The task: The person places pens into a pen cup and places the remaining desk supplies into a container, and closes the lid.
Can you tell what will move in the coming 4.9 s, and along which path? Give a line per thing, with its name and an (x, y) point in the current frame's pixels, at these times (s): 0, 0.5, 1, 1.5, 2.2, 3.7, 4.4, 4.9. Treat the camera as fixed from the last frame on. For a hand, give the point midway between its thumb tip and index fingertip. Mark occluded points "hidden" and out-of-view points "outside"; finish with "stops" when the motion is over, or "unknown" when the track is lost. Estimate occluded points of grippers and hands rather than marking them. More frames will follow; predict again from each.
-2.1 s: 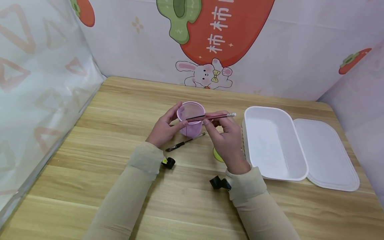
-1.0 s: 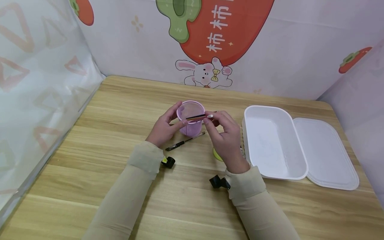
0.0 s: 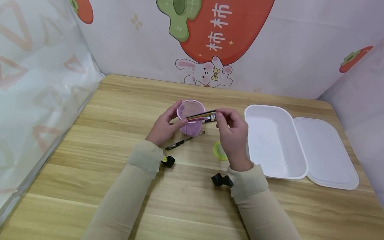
black gel pen: (185, 141) (185, 141) (185, 141) (184, 141) (184, 146) (187, 134) (196, 130) (202, 121)
right hand: (217, 112) (218, 114) (203, 123) (200, 128) (196, 139) (193, 132) (199, 124) (208, 118)

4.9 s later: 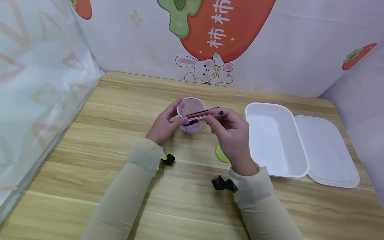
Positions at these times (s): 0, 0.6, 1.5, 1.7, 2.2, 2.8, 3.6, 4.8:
right hand: (208, 116) (211, 112) (212, 110) (212, 111) (211, 110) (212, 110) (217, 112) (268, 126)

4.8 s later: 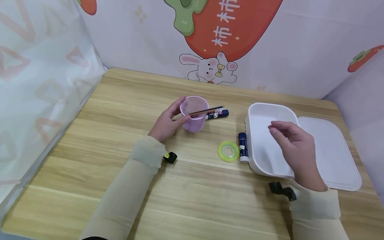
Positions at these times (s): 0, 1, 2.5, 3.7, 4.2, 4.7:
right hand: (273, 126) (308, 133) (298, 128) stops

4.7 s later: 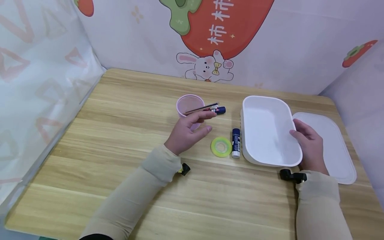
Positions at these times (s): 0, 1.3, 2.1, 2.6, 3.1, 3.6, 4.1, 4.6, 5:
blue glue stick: (215, 111) (215, 111) (218, 113) (220, 118) (229, 121) (240, 121) (248, 128) stops
left hand: (213, 121) (224, 105) (216, 111) (218, 116) (222, 113) (231, 112) (242, 122) (244, 124) (245, 124)

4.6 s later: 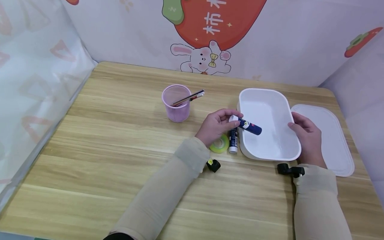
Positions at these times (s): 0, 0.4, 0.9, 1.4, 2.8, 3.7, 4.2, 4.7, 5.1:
blue glue stick: (246, 125) (247, 127) (249, 130) (250, 132) (268, 114) stops
left hand: (241, 119) (243, 119) (247, 122) (248, 123) (241, 119) (240, 120) (240, 123) (239, 123) (238, 127)

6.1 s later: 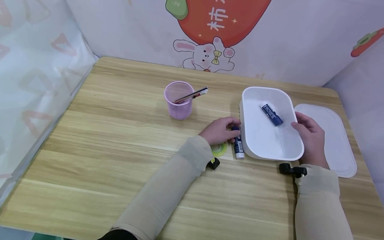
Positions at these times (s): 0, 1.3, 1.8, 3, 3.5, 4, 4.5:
blue glue stick: (238, 143) (238, 150) (234, 150) (247, 126) (251, 128) (256, 128) (257, 129)
left hand: (242, 129) (240, 135) (235, 134) (241, 117) (245, 120) (245, 124) (246, 124)

